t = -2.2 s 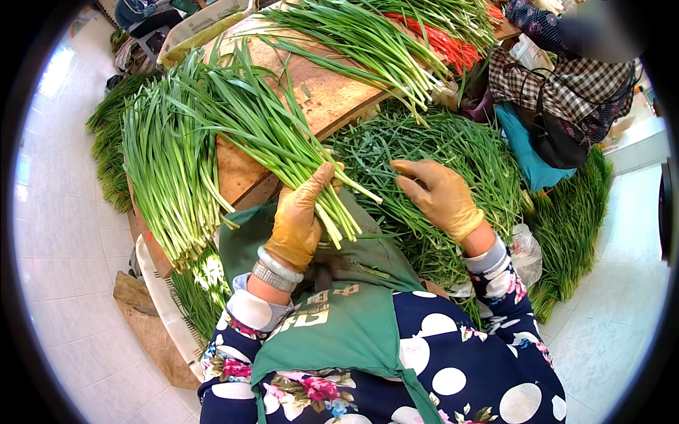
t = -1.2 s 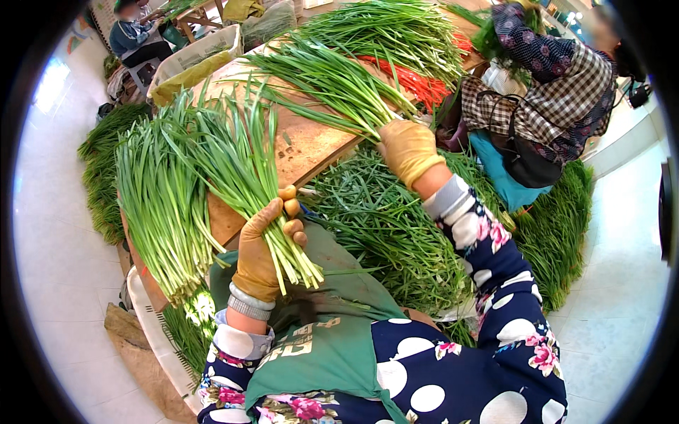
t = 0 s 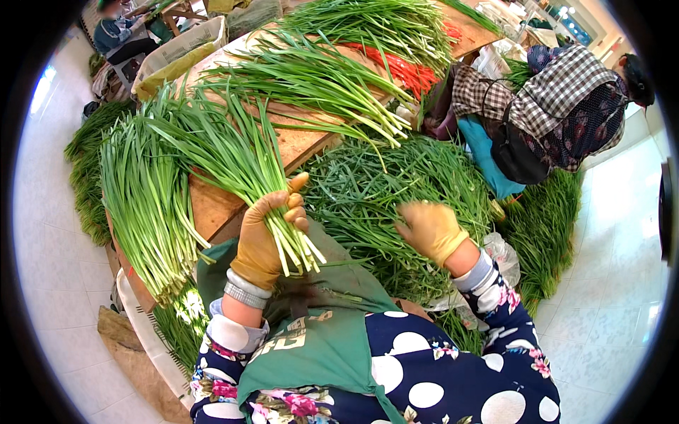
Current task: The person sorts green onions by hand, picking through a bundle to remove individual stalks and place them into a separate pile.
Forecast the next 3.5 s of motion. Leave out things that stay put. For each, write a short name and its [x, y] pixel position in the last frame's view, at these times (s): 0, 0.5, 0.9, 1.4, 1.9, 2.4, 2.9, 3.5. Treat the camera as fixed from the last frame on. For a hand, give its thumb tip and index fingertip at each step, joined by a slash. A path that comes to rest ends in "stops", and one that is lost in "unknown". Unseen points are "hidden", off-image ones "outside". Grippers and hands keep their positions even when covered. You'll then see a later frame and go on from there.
bunch of green onions: [246, 170] [218, 173] [254, 173] [228, 171] [224, 163] [239, 170] [234, 172] [225, 162]
thin green onion stalk: [337, 129] [298, 138] [309, 171] [295, 166] hidden hidden hidden hidden
left hand: [284, 193]/[304, 177] [257, 194]/[272, 182] [295, 208]/[303, 200] [255, 193]/[278, 179] [251, 185]/[267, 173] [269, 191]/[285, 170] [269, 196]/[286, 183] [253, 184]/[268, 180]
right hand: [403, 232]/[407, 219] [348, 160]/[342, 171] [310, 240]/[314, 239] [334, 192]/[331, 194] [377, 132]/[388, 130] [342, 188]/[355, 189] [354, 151]/[355, 158] [335, 247]/[341, 249]

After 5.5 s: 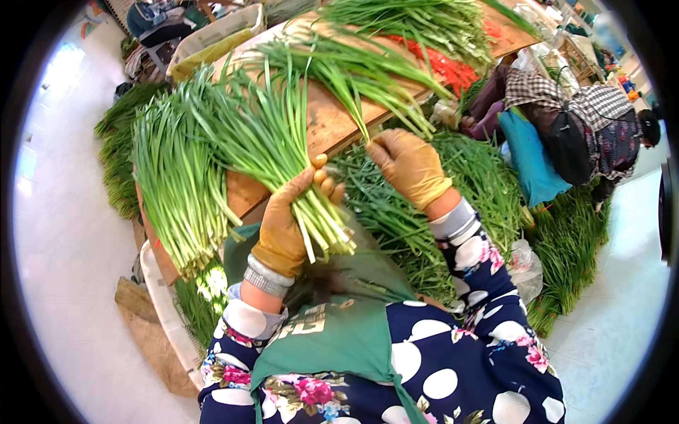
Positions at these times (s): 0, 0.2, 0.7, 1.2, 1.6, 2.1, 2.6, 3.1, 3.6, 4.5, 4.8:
bunch of green onions: [271, 148] [274, 154] [271, 146] [275, 139] [307, 134] [302, 131] [300, 130] [304, 129] [299, 127] [273, 135] [294, 132]
leafy green onion stalk: [348, 101] [354, 109] [354, 109] [350, 94] [346, 129] [349, 147] [347, 145] [345, 140] hidden hidden hidden
leafy green onion stalk: hidden hidden hidden hidden hidden hidden hidden hidden hidden [378, 94] [398, 96]
left hand: [307, 171]/[322, 158] [311, 175]/[322, 162] [311, 174]/[321, 163] [324, 168]/[331, 159] [363, 165]/[364, 166] [352, 163]/[354, 157] [355, 163]/[355, 156] [364, 163]/[357, 162] [338, 155]/[353, 148] [317, 159]/[331, 151] [330, 161]/[344, 158]
right hand: [374, 149]/[383, 150] [363, 205]/[349, 199] [412, 246]/[417, 264] [374, 151]/[377, 154] [378, 182]/[381, 172] [468, 212]/[465, 205] [421, 203]/[420, 228] [376, 206]/[388, 206] [449, 131]/[455, 117] [416, 141]/[406, 154] [375, 209]/[382, 207]

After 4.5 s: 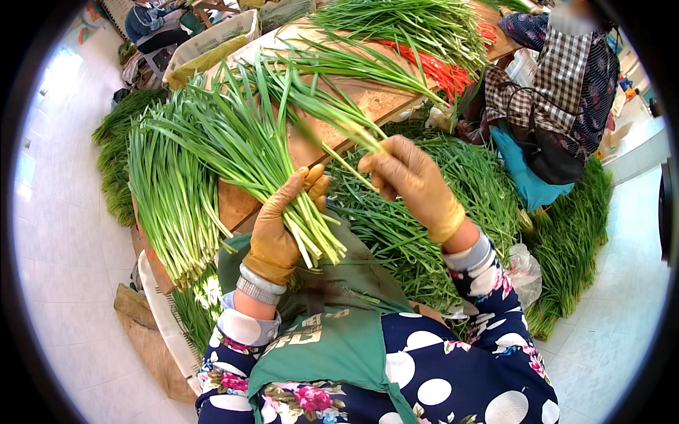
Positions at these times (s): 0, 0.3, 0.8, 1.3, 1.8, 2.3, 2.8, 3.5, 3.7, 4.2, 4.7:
bunch of green onions: [253, 157] [269, 153] [258, 155] [262, 148] [270, 143] [276, 141] [277, 134] [296, 138] [297, 141] [286, 138] [280, 142]
thin green onion stalk: [327, 149] [334, 153] [317, 132] hidden hidden hidden hidden hidden hidden hidden hidden
leafy green onion stalk: [345, 114] [363, 115] [363, 115] [363, 115] [333, 128] [322, 172] hidden hidden hidden hidden hidden
leafy green onion stalk: [387, 74] [387, 74] [387, 74] [387, 74] [387, 74] [387, 74] [397, 76] [349, 149] [341, 154] [327, 164] [339, 153]
left hand: [291, 177]/[304, 169] [302, 179]/[315, 175] [293, 181]/[304, 168] [298, 176]/[308, 157] [315, 176]/[322, 166] [323, 179]/[330, 171] [296, 171]/[316, 147] [336, 165]/[340, 164] [334, 166]/[337, 164] [323, 167]/[326, 162] [320, 171]/[334, 167]
right hand: [376, 157]/[370, 169] [344, 220]/[349, 218] [350, 174]/[357, 175] [357, 221]/[359, 217] [367, 164]/[366, 188] [363, 217]/[368, 241] [435, 93]/[444, 97] [369, 211]/[369, 206] [362, 197]/[359, 193] [439, 202]/[437, 197] [366, 187]/[356, 203]

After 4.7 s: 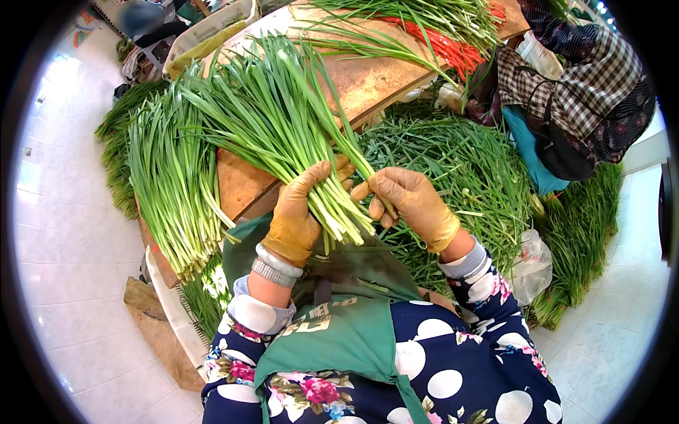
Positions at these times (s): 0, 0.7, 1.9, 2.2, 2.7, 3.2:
bunch of green onions: [281, 132] [259, 116] [286, 139] [289, 138] [280, 142] [330, 137]
leafy green onion stalk: [401, 51] [401, 51] [344, 157] [342, 151] [337, 152] hidden
left hand: [325, 162]/[340, 157] [287, 146]/[306, 127] [339, 159]/[342, 155] [344, 166]/[347, 162] [336, 162]/[343, 156] [354, 231]/[338, 198]
right hand: [373, 180]/[363, 196] [449, 161]/[457, 166] [450, 175]/[439, 185] [366, 175]/[359, 183] [481, 213]/[481, 210] [328, 211]/[313, 192]

